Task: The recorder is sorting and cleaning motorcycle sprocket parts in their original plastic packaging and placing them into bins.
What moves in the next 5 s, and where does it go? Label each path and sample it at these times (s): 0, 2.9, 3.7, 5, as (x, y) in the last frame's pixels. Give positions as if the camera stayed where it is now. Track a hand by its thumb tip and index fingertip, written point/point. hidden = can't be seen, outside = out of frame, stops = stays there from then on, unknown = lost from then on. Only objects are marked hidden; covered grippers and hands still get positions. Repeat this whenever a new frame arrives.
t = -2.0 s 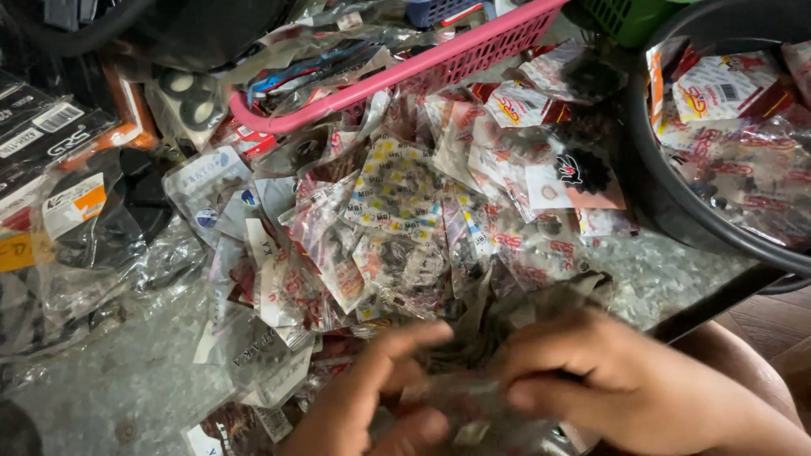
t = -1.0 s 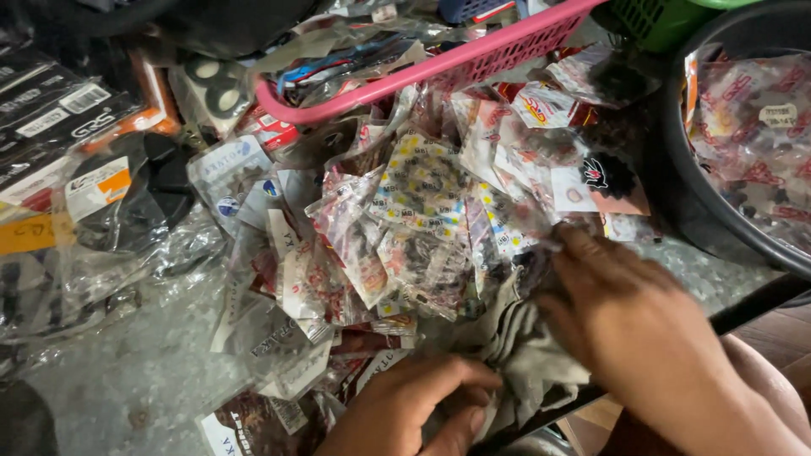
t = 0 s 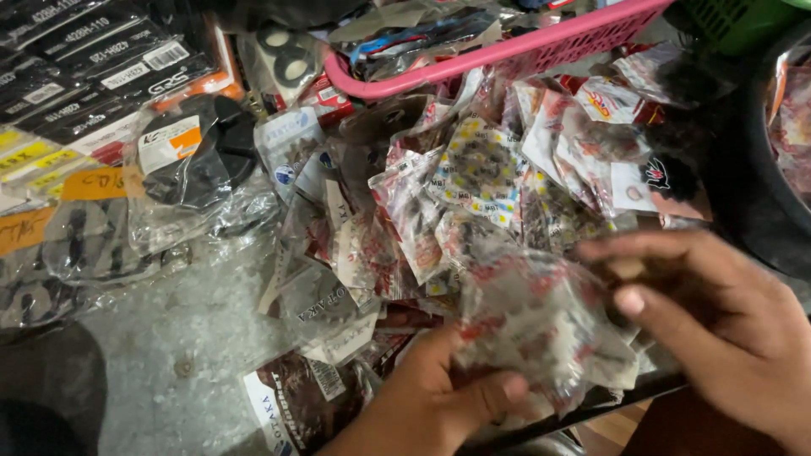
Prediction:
clear red-printed sprocket packet: (532, 329) (521, 382) (550, 392) hidden
grey-green cleaning rag: (608, 355) (579, 295) (660, 305) (660, 305)
left hand: (524, 390)/(538, 337) outside/(537, 381) (546, 428)/(568, 373) outside/(575, 441)
right hand: (626, 306)/(606, 269) (576, 355)/(550, 308) (594, 422)/(574, 386) (502, 300)/(478, 209)

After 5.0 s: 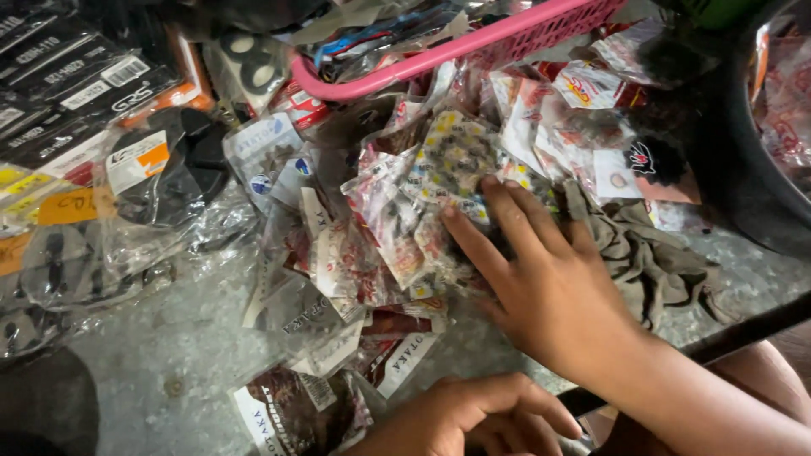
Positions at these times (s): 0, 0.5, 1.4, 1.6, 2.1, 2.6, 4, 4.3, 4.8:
grey-green cleaning rag: (644, 260) (644, 260) (644, 260) (644, 260) (644, 260) (644, 260) (644, 260) (644, 260) (617, 281)
white and blue MBI sprocket packet with yellow sticker: (450, 247) (610, 202) (669, 137) (641, 142) (592, 192) (589, 193) (559, 405) (532, 372) (510, 356)
yellow-dotted MBI sprocket packet: (459, 162) (551, 128) (531, 144) (489, 147) stops
white and blue MBI sprocket packet: hidden (637, 128) (695, 78) (702, 131) (602, 173) stops
red and clear packet with black sprocket: hidden hidden (722, 52) (710, 64) (636, 103) (643, 115) stops
left hand: outside/(564, 434) (518, 428)/(542, 405) (513, 406)/(535, 383) (512, 409)/(533, 386) (512, 408)/(534, 387) (517, 412)/(536, 389) (533, 434)/(554, 364) (517, 390)/(528, 342) (492, 374)/(492, 312)
right hand: (485, 295)/(452, 206) (638, 211)/(626, 146) (686, 172)/(715, 103) (664, 169)/(723, 85) (632, 177)/(677, 78) (610, 260)/(664, 154) (588, 366)/(581, 348) (621, 279)/(610, 261) (608, 319)/(616, 252)

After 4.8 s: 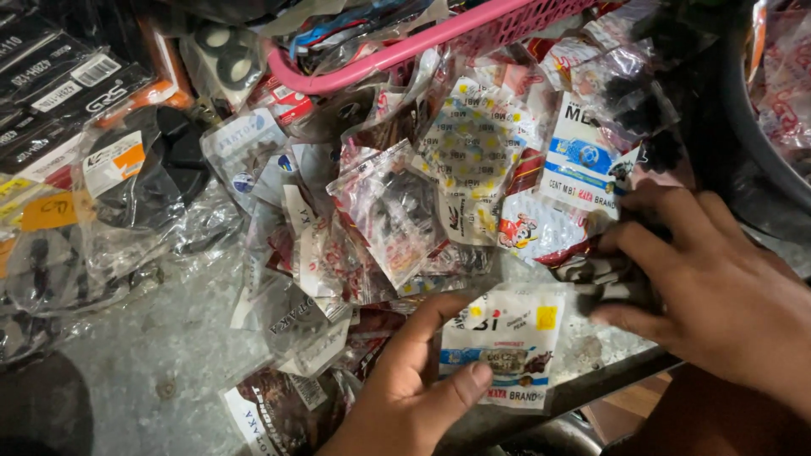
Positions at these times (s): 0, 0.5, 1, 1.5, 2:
grey-green cleaning rag: (611, 272) (637, 319) (478, 332) (533, 363) (652, 259)
white and blue MBI sprocket packet with yellow sticker: (502, 351) (494, 350) (501, 364) (492, 400) (509, 368)
red and white cartoon-printed GRS packet: (545, 224) (544, 255) (557, 260) stops
left hand: (483, 370)/(484, 307) (438, 317)/(468, 304) (432, 343)/(458, 311) (467, 355)/(508, 354) (439, 342)/(458, 332)
right hand: (602, 311)/(609, 243) (659, 340)/(632, 287) (501, 400)/(464, 365) (515, 376)/(534, 320) (624, 273)/(649, 210)

